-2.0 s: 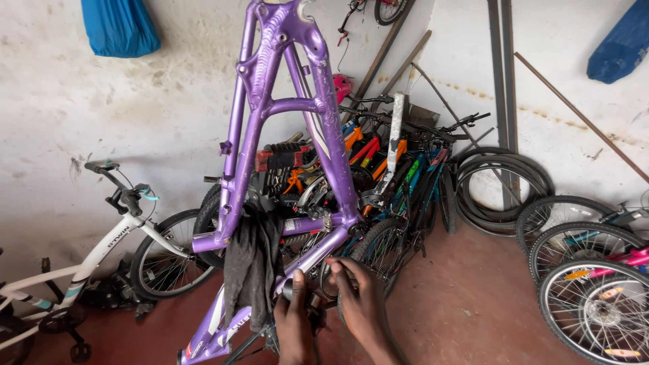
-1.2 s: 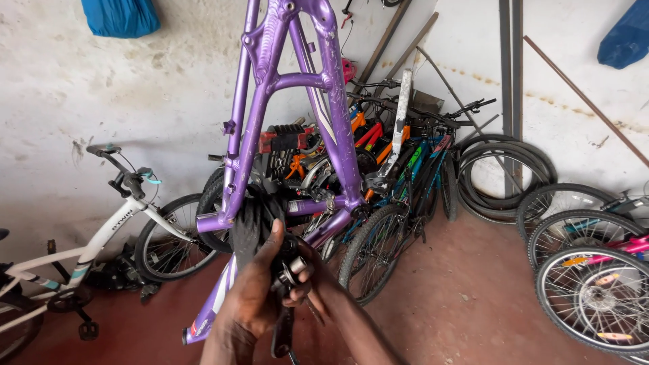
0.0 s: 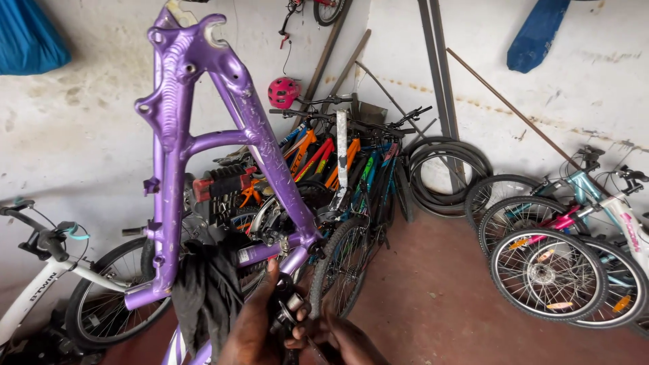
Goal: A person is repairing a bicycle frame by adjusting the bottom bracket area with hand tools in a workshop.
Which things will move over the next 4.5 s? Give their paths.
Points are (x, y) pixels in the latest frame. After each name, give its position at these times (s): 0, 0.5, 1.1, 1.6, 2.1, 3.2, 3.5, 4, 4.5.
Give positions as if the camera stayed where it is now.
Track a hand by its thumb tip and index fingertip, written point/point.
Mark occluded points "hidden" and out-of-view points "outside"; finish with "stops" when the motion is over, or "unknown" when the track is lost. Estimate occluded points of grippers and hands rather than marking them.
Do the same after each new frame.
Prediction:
black crank arm: (281, 319) (294, 281) (315, 255) (322, 256) (321, 249) (319, 257) (321, 250) (321, 260) (317, 258)
metal socket wrench with black handle: (296, 319) (370, 295) (346, 211) (355, 180) (354, 179) (355, 182) (355, 184) (368, 273) (345, 263)
purple bicycle frame: (223, 203) (223, 203) (223, 203) (223, 203) (211, 194) (217, 201) (212, 196) (225, 198) (224, 195)
left hand: (269, 261)/(299, 294) (303, 277)/(304, 265) (311, 270)/(316, 263) (325, 266)/(332, 262) (325, 260)/(317, 267) (338, 260)/(285, 235) (337, 260)/(281, 237) (323, 270)/(291, 229) (325, 267)/(292, 232)
right hand: (318, 302)/(297, 320) (366, 314)/(340, 313) (356, 186)/(345, 188) (342, 175)/(337, 184) (342, 175)/(340, 188) (345, 178)/(337, 186) (347, 179)/(342, 186) (369, 271)/(347, 283) (340, 266)/(327, 268)

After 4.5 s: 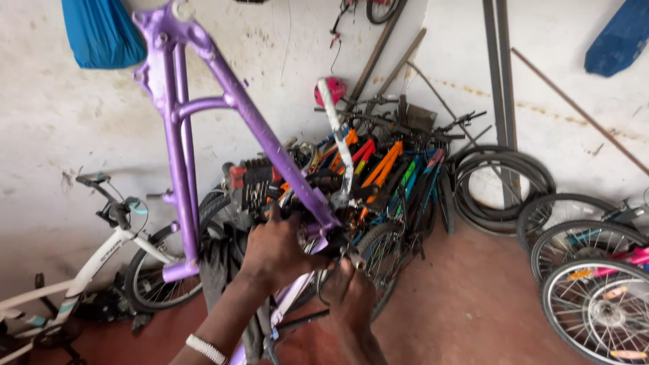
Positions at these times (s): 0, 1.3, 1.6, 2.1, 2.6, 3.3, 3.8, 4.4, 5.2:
black crank arm: (322, 250) (324, 257) (290, 275) stops
metal socket wrench with black handle: (351, 260) (364, 296) (340, 294) (325, 307) (318, 304) (322, 305) (320, 304) (322, 313) (311, 339)
left hand: (326, 259)/(299, 222) (321, 270)/(302, 255) (335, 285)/(333, 281) (291, 289)/(332, 283) (291, 288)/(324, 285) (302, 290)/(313, 285) (301, 285)/(310, 285) (329, 292)/(331, 279) (303, 293)/(307, 292)
right hand: (344, 261)/(333, 262) (366, 294)/(357, 287) (343, 304)/(332, 301) (350, 299)/(353, 276) (345, 282)/(351, 264) (330, 271)/(339, 264) (329, 273)/(337, 264) (344, 290)/(347, 275) (331, 274)/(336, 265)

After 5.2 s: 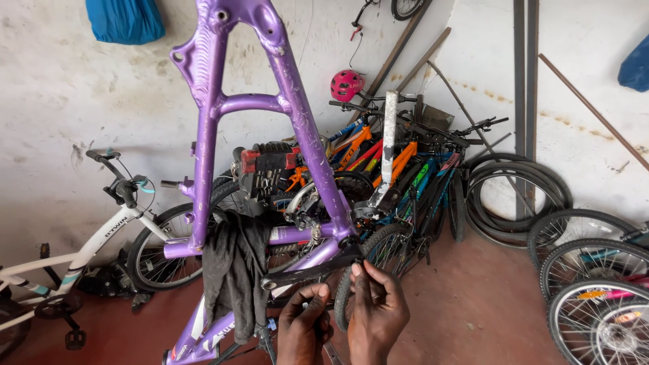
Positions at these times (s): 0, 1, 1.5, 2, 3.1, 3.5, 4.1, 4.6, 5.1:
metal socket wrench with black handle: (327, 340) (337, 324) (336, 335) (329, 328) (332, 326) (333, 323) (331, 329) stops
left hand: (321, 290)/(326, 290) (320, 280)/(332, 284) (326, 287)/(334, 277) (318, 258)/(340, 283) (327, 250)/(341, 260) (330, 248)/(344, 255) stops
right hand: (356, 274)/(361, 265) (367, 261)/(352, 272) (352, 267)/(352, 281) (346, 277)/(357, 272) (345, 267)/(348, 278) (355, 265)/(353, 274) (358, 258)/(343, 277) (364, 262)/(356, 266) (351, 269)/(360, 263)

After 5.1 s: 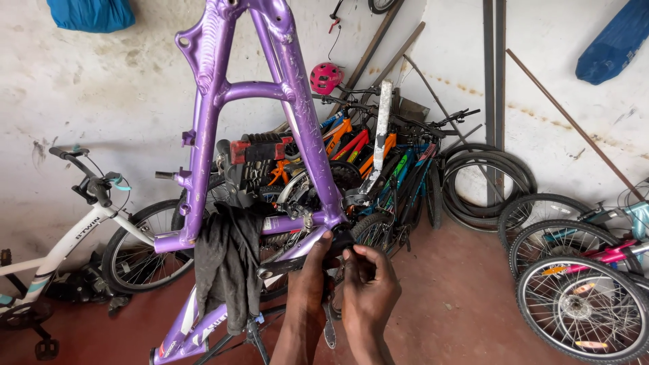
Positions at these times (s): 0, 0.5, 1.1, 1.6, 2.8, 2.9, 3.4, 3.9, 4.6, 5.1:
metal socket wrench with black handle: (329, 317) (327, 317) (329, 319) (330, 318) (328, 320) (328, 320) (329, 321) (329, 310) (364, 287) (356, 272)
left hand: (325, 238)/(337, 243) (325, 238)/(337, 242) (327, 240)/(335, 239) (327, 238)/(334, 240) (323, 234)/(340, 255) (324, 235)/(340, 248) (322, 234)/(342, 253) (330, 228)/(342, 246) (343, 257)/(353, 260) (351, 273)/(353, 263)
right hand: (346, 258)/(354, 251) (344, 259)/(352, 251) (342, 262)/(353, 251) (347, 251)/(347, 260) (354, 247)/(343, 265) (352, 249)/(348, 261) (348, 249)/(340, 258) (358, 238)/(343, 254) (371, 281)/(350, 294) (357, 275)/(345, 275)

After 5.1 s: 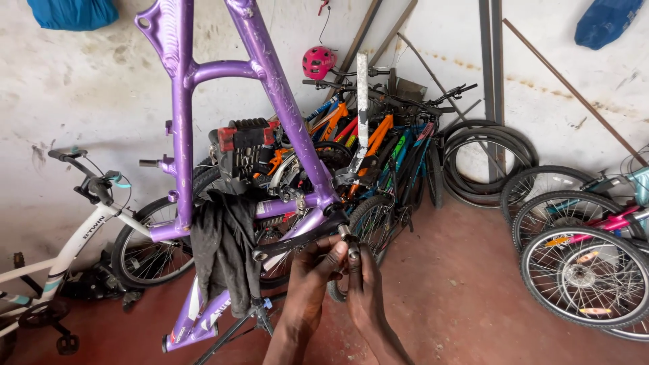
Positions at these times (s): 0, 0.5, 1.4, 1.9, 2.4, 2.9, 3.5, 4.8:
metal socket wrench with black handle: (351, 251) (343, 246) (328, 239) (348, 241) (338, 252) (334, 246) (336, 219) (343, 234)
left hand: (344, 251)/(347, 242) (329, 248)/(341, 252) (295, 258)/(284, 257) (261, 258)/(292, 259) (316, 265)/(348, 264) (297, 278)/(298, 266) (313, 238)/(314, 232) (343, 249)/(345, 237)
right hand: (353, 254)/(341, 256) (357, 250)/(353, 241) (334, 246)/(355, 233) (340, 236)/(349, 244) (352, 238)/(353, 241) (359, 235)/(353, 243) (335, 232)/(355, 239) (357, 250)/(355, 227)

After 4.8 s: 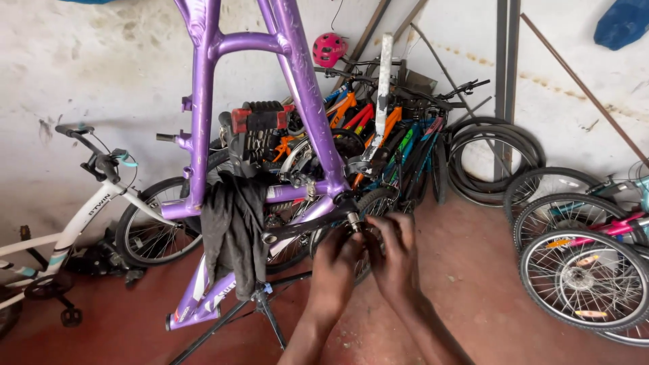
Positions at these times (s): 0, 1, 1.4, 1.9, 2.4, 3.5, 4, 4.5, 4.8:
black crank arm: (306, 225) (333, 214) (338, 216) (343, 202) stops
metal socket wrench with black handle: (356, 225) (361, 240) (371, 229) (378, 219) (366, 216) (369, 204) (377, 214) (361, 226) (373, 211)
purple bicycle frame: (256, 124) (265, 140) (263, 139) (242, 119) (238, 112) (236, 113) (236, 114) (229, 114) (230, 112)
left hand: (356, 239)/(357, 228) (370, 258)/(310, 231) (336, 226)/(315, 228) (342, 219)/(321, 231) (341, 212)/(326, 227) (338, 213)/(318, 220) (340, 208)/(320, 229) (341, 206)/(328, 219) (342, 209)/(330, 222)
right hand: (369, 241)/(369, 218) (360, 258)/(354, 249) (374, 232)/(388, 226) (399, 214)/(394, 208) (366, 230)/(330, 234) (375, 199)/(388, 186) (382, 205)/(393, 200) (366, 229)/(354, 241) (383, 209)/(393, 208)

